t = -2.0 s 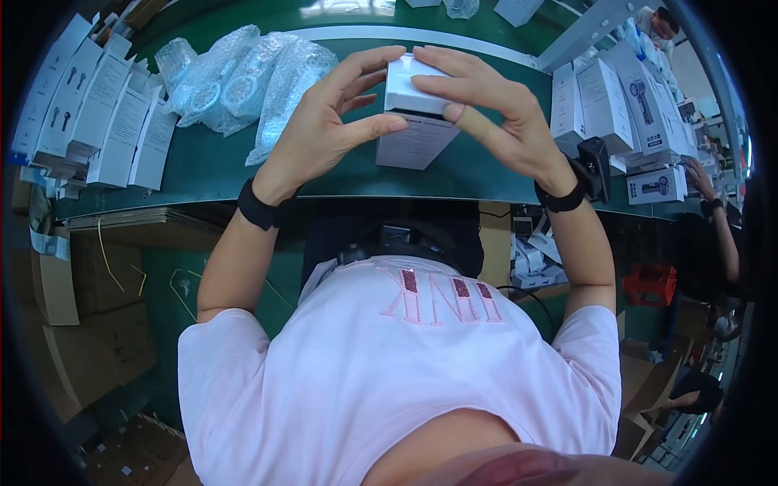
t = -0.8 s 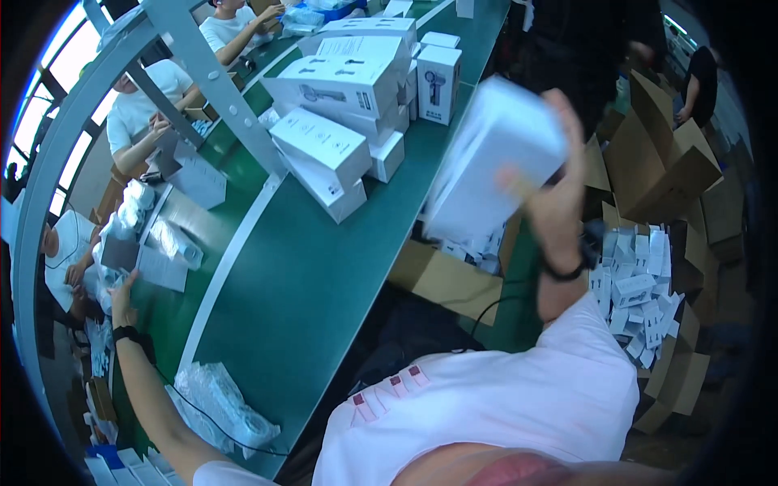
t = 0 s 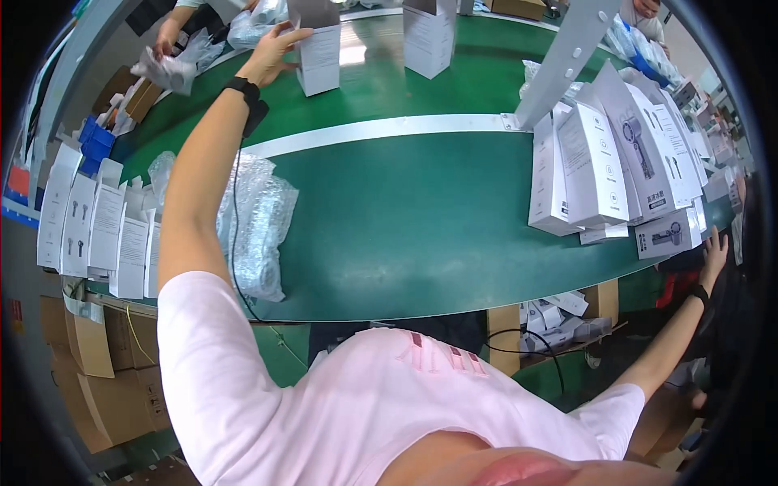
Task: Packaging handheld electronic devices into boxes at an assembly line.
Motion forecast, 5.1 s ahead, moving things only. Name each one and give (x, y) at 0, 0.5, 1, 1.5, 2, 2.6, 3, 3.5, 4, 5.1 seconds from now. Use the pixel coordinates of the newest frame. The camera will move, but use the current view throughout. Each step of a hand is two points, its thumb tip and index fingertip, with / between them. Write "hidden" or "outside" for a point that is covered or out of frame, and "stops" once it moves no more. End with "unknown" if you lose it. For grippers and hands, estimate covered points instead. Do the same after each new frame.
white product box: (317, 51) (297, 86) (328, 218) (443, 210) (185, 291) (96, 320) (135, 303) (122, 278) (123, 220) hidden
white product box: (429, 39) (429, 39) (408, 40) (556, 184) (151, 6) (165, 258) (159, 246) (151, 211) (152, 234) (152, 234)
bubble-wrapped handheld fan: (537, 80) (537, 80) (537, 80) (537, 80) (537, 80) (537, 80) (537, 80) (537, 80) (537, 80) (328, 173)
left hand: (314, 31)/(301, 21) (271, 91)/(277, 55) (305, 149)/(320, 164) (472, 129)/(466, 156) unknown
right hand: (720, 236)/(725, 236) (645, 137)/(694, 67) (413, 21)/(428, 19) (565, 133)/(595, 134) outside (170, 239)/(183, 221) (158, 251)/(171, 198) (167, 224)/(169, 216) outside (357, 167)/(317, 157)

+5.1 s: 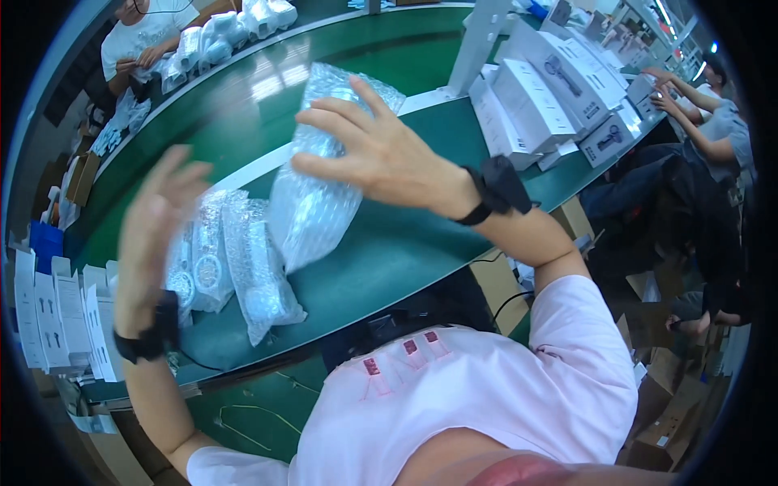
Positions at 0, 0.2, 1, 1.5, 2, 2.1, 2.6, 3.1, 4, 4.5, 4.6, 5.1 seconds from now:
white product box: hidden hidden hidden hidden (101, 355) (101, 355) (102, 324) (55, 292) (259, 224) (386, 298) (367, 320) (352, 329)
bubble-wrapped handheld fan: (322, 170) (341, 236) (511, 237) (483, 247) (271, 59) (250, 58) (250, 58) (250, 58) hidden hidden hidden hidden
bubble-wrapped handheld fan: (261, 270) (261, 270) (261, 270) (261, 270) (261, 270) (261, 270) (256, 275) (344, 181) (464, 133) (398, 303) (349, 406) (339, 372)
left hand: (165, 201)/(186, 150) (367, 296)/(345, 221) (434, 329)/(423, 253) (445, 295)/(439, 224) (253, 323)/(223, 312) (238, 312)/(201, 301) (114, 297)/(92, 306) (66, 288)/(44, 264) (202, 160)/(226, 144) (330, 249)/(338, 200) (322, 271)/(319, 222) (285, 291)/(306, 238)
right hand: (339, 161)/(303, 161) (380, 185)/(335, 171) (539, 241)/(431, 127) (491, 216)/(445, 166) (283, 45)/(282, 45) (273, 57)/(276, 57) (254, 221)/(265, 216) (362, 120)/(357, 117) (468, 102)/(459, 83) unknown

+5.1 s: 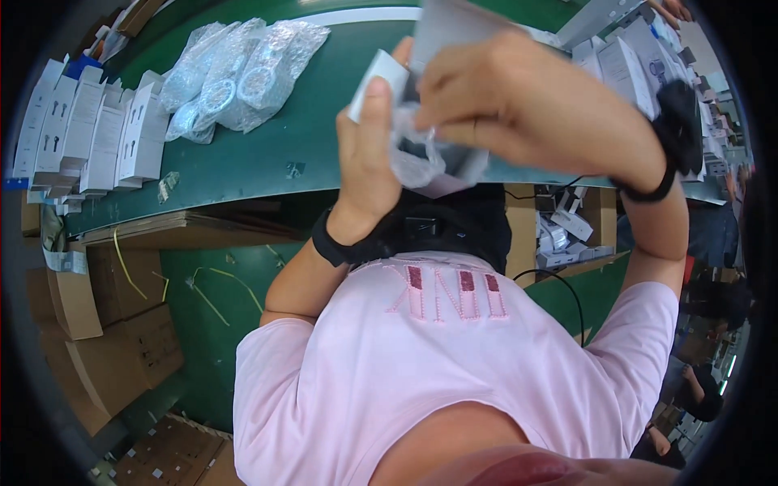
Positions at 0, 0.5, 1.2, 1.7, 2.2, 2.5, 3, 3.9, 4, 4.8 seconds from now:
white product box: (438, 128) (346, 113) (400, 105) (442, 113) (370, 113) (326, 103) (357, 123) (359, 102) (360, 102) (380, 107)
bubble-wrapped handheld fan: (419, 143) (320, 113) (318, 120) (375, 114) (337, 106) (315, 105) (303, 99) (282, 90) (290, 90) hidden
small clear accessory bag: hidden hidden hidden hidden hidden (421, 90) (341, 66) hidden hidden hidden
left hand: (364, 82)/(400, 60) (259, 101)/(301, 56) (287, 116)/(319, 58) (337, 130)/(356, 56) (297, 117)/(297, 72) (337, 144)/(257, 28) (309, 84)/(295, 45) (329, 128)/(290, 48) (325, 123)/(297, 50) (364, 147)/(330, 71)
right hand: (460, 105)/(442, 75) (413, 68)/(427, 40) (444, 139)/(401, 112) (494, 132)/(445, 104) (513, 7)/outside (413, 76)/(438, 65) (357, 20)/outside (325, 72)/(316, 21) (336, 40)/(326, 16) (360, 97)/(333, 37)

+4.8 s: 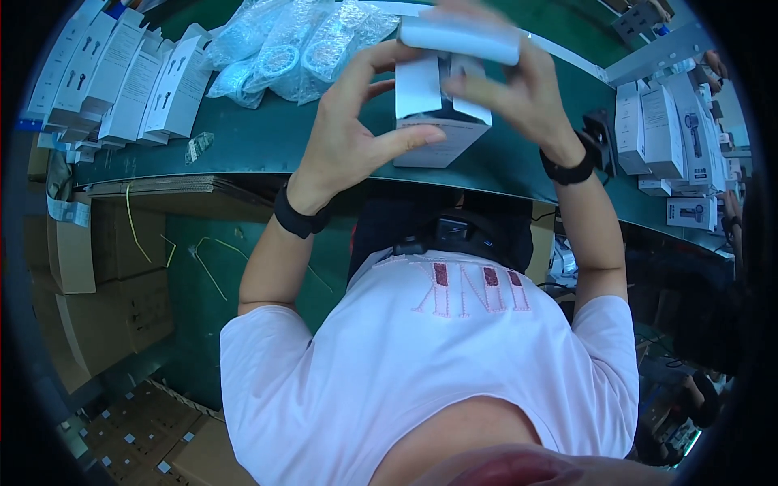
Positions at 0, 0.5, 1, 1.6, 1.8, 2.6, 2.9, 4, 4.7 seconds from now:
white product box: (440, 107) (440, 103) (625, 141) stops
white product box: hidden hidden hidden hidden hidden outside outside outside (489, 86)
left hand: (438, 144)/(421, 62) (432, 142)/(400, 36) (558, 91)/outside outside outside outside outside outside (335, 15)/outside
right hand: (452, 95)/(434, 30) (462, 128)/(431, 102) (587, 65)/(584, 43) (588, 36)/(589, 10) outside outside outside outside (490, 13)/(475, 4)

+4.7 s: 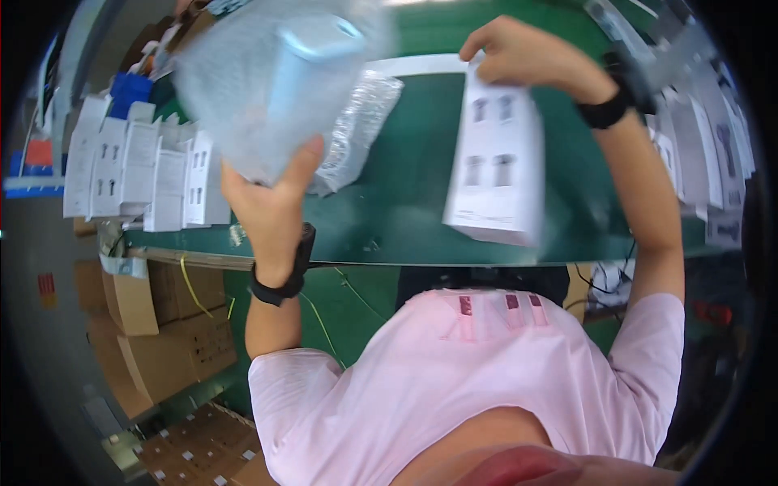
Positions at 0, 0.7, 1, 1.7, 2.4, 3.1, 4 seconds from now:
bubble-wrapped handheld fan: (286, 79) (619, 119) (638, 182) (557, 189) (669, 262) (478, 329) hidden
white product box: (498, 158) (500, 202) (500, 202) (568, 61) (576, 181) (476, 230) (444, 249)
small clear accessory bag: hidden hidden hidden hidden (545, 178) hidden (480, 181)
left hand: (316, 137)/(267, 109) (558, 81)/(563, 113) (456, 53)/(412, 73) (555, 86)/(592, 43) (573, 84)/outside (427, 169)/(443, 135) (434, 175)/(429, 129)
right hand: (490, 62)/(474, 48) (655, 60)/(600, 7) (619, 84)/(610, 79) (574, 150)/(568, 136) (719, 188)/(697, 164) (476, 219)/(451, 168) (540, 217)/(499, 165)

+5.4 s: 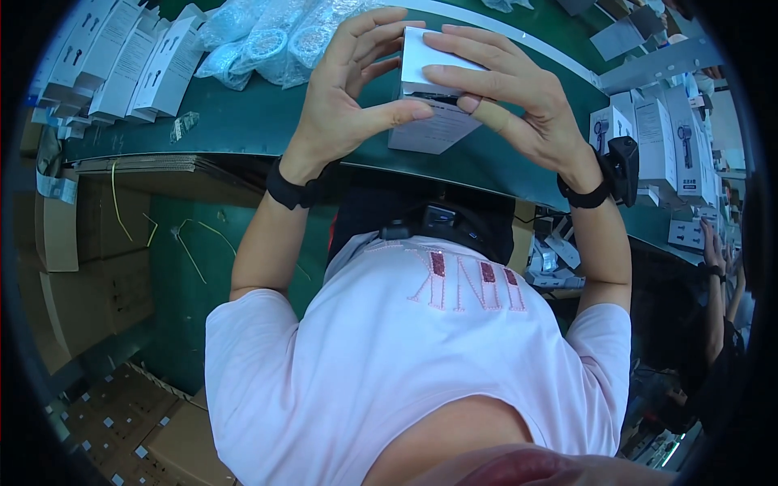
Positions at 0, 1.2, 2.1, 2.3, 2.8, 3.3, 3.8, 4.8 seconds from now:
white product box: (435, 91) (620, 138) (633, 156) (629, 163) (643, 163) (548, 131) (538, 128) hidden
left hand: (424, 117)/(399, 13) (617, 85)/(599, 64) (649, 124)/(639, 81) (643, 130)/(634, 114) (674, 165)/(686, 107) (560, 134)/(578, 58) (551, 136)/(570, 51) outside
right hand: (466, 104)/(433, 79) (568, 195)/(642, 170) (649, 189)/(625, 182) (646, 195)/(628, 184) (619, 175)/(638, 165) (581, 120)/(581, 80) (567, 132)/(566, 85) unknown

